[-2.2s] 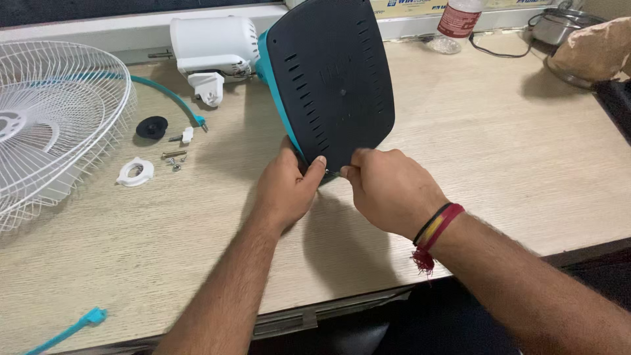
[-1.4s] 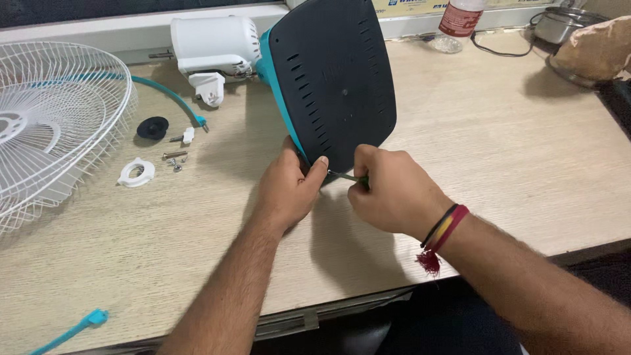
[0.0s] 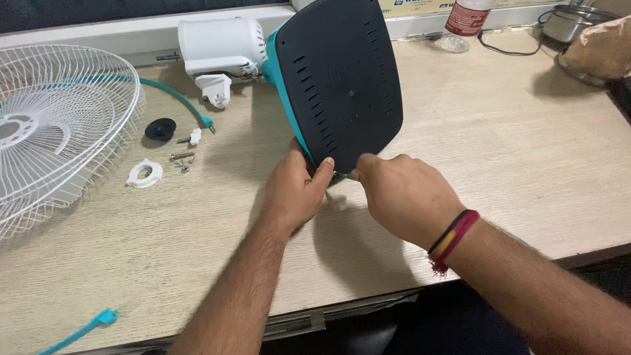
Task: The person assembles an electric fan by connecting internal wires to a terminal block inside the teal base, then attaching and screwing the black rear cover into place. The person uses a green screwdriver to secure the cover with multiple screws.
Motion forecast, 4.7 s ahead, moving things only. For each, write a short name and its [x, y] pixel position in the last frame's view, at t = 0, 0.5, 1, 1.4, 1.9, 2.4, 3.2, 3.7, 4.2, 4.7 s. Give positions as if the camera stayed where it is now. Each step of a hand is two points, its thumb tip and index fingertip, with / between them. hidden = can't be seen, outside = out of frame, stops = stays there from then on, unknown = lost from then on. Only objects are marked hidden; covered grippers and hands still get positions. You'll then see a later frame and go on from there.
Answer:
green screwdriver: [352, 177] [355, 178] [372, 180] [357, 177] [361, 179] [364, 186] [374, 180] [369, 188] [362, 185] [361, 182]
right hand: [358, 179]/[372, 184] [361, 177]/[366, 181] [366, 182]/[363, 179] [363, 180]/[362, 180] [365, 185]/[370, 186] [364, 191]/[366, 188] [372, 183]/[370, 181] [365, 192]/[360, 180] stops

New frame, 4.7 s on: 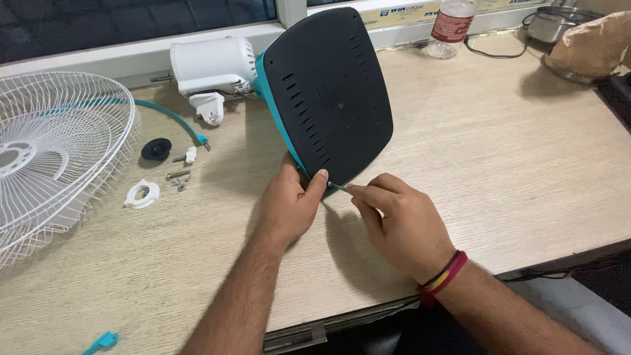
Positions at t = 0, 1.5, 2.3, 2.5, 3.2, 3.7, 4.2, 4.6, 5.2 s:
green screwdriver: [352, 191] [350, 187] [348, 186] [343, 187] [345, 186] [347, 190] [383, 206] [265, 205] [224, 162]
left hand: [322, 172]/[309, 164] [323, 173]/[310, 175] [321, 174]/[308, 167] [321, 173]/[307, 167] [320, 175]/[306, 164] [322, 174]/[307, 163] [328, 188]/[305, 176] [199, 200]/[195, 188] [160, 188]/[159, 186]
right hand: [356, 201]/[349, 190] [358, 192]/[355, 186] [353, 193]/[358, 190] [357, 200]/[356, 191] [349, 187]/[354, 190] [355, 191]/[358, 195] [366, 212]/[370, 210] [280, 228]/[258, 213] [236, 176]/[224, 172]

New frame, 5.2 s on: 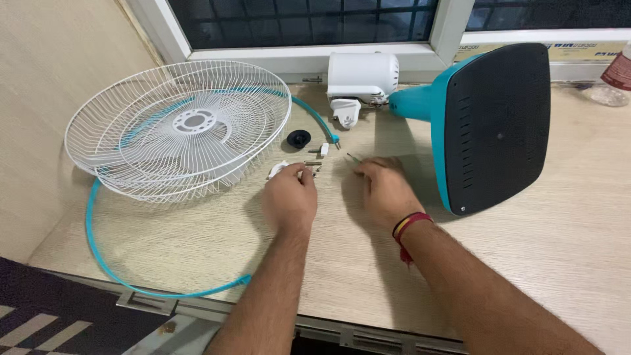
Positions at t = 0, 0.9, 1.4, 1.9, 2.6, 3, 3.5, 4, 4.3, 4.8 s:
teal fan body with black base cover: [473, 123] [473, 123] [473, 123] [480, 126] [465, 131] [474, 139] stops
green screwdriver: [361, 163] [374, 171] [382, 176] [382, 176] [382, 176] [382, 176] [382, 176] [382, 176] [382, 176] [378, 180]
small silver screw: [462, 208] [462, 208] [462, 208] [448, 190] [425, 163] [461, 138] [471, 139] stops
small silver screw: hidden [343, 182] [388, 200] [428, 200] [488, 199] [484, 221] [462, 215] stops
left hand: [306, 173]/[303, 171] [344, 181]/[344, 181] [382, 199]/[380, 205] [482, 208]/[446, 198] [459, 200]/[406, 168] [459, 194]/[442, 184] [456, 199]/[446, 184] [456, 199]/[445, 187] [456, 197]/[447, 185] [393, 184]/[381, 177]
right hand: [370, 178]/[358, 172] [360, 193]/[361, 172] [414, 208]/[414, 205] [572, 172]/[559, 173] [492, 203]/[494, 205] [486, 228]/[486, 226] [468, 224]/[463, 216] [468, 222]/[462, 214] [462, 220]/[463, 213] [501, 199]/[493, 201]

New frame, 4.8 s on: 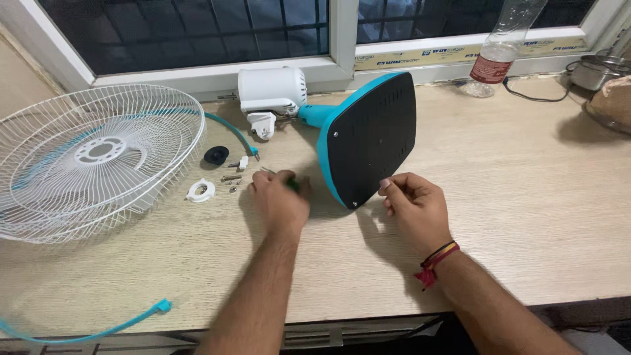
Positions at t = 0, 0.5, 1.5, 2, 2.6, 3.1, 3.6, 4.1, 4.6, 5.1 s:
green screwdriver: [288, 182] [263, 179] [414, 186] [372, 216] [359, 217] [360, 216] [357, 217] [358, 217] [355, 213] [353, 211]
small silver screw: [335, 134] [335, 134] [339, 133] [317, 124] [310, 130] stops
small silver screw: [355, 204] [355, 204] [354, 202] [329, 198] stops
left hand: [302, 184]/[292, 179] [267, 187]/[268, 169] [347, 199]/[331, 180] [324, 184]/[315, 172] [320, 193]/[311, 174] [321, 196]/[309, 173] [322, 197]/[311, 176] stops
right hand: [385, 183]/[380, 187] [365, 200]/[362, 201] [416, 192]/[407, 182] [372, 221]/[370, 219] [357, 223]/[357, 216] [358, 222]/[357, 215] [353, 227]/[356, 217] [356, 222]/[358, 218] [353, 215]/[353, 212] [355, 211]/[359, 212]

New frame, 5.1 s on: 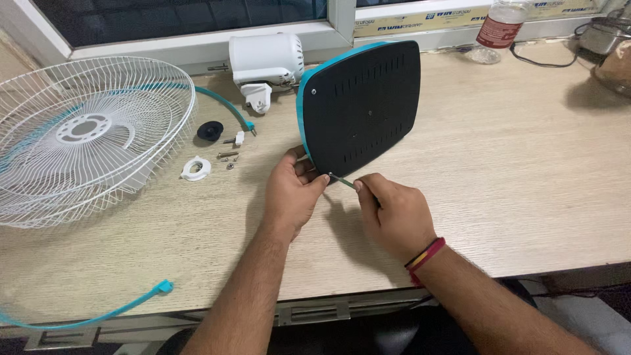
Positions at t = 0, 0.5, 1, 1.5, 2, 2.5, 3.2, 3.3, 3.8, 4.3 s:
green screwdriver: [355, 186] [356, 187] [358, 188] [359, 188] [359, 190] [353, 188] [346, 184] [345, 185] stops
left hand: [324, 177]/[311, 149] [323, 178]/[312, 150] [325, 179]/[314, 153] [325, 180]/[312, 152] [325, 179]/[314, 152] [326, 178]/[315, 150] [327, 159]/[320, 155] stops
right hand: [356, 186]/[361, 187] [358, 186]/[364, 193] [362, 186]/[367, 183] [363, 185]/[364, 182] [364, 187]/[367, 181] [356, 188]/[361, 193] [363, 199]/[357, 188] [362, 204]/[358, 192] [359, 194]/[355, 199] [356, 196]/[354, 192]

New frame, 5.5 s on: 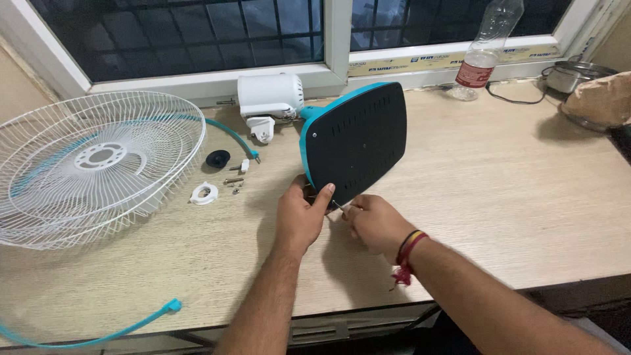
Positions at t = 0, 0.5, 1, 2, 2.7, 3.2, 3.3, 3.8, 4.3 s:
teal fan body with black base cover: [345, 139] [347, 139] [346, 138] [361, 131] [357, 126] stops
green screwdriver: [344, 210] [355, 208] [343, 206] [402, 188] [293, 211] [285, 177] stops
small silver screw: [314, 134] [314, 134] [314, 134] [350, 127] stops
small silver screw: [333, 201] [335, 201] [333, 200] hidden [361, 192] stops
left hand: [330, 186]/[319, 182] [330, 185]/[321, 182] [330, 185]/[319, 186] [362, 194]/[345, 196] [247, 198]/[243, 183] [219, 189]/[221, 183] [221, 187]/[223, 182] [221, 191]/[224, 185] [223, 186]/[222, 187]
right hand: [349, 209]/[345, 221] [351, 213]/[352, 217] [344, 203]/[345, 221] [396, 192]/[395, 192] [293, 217]/[296, 215] [284, 180]/[285, 177] [281, 178]/[282, 178] [277, 180]/[284, 172] [279, 180]/[284, 171]

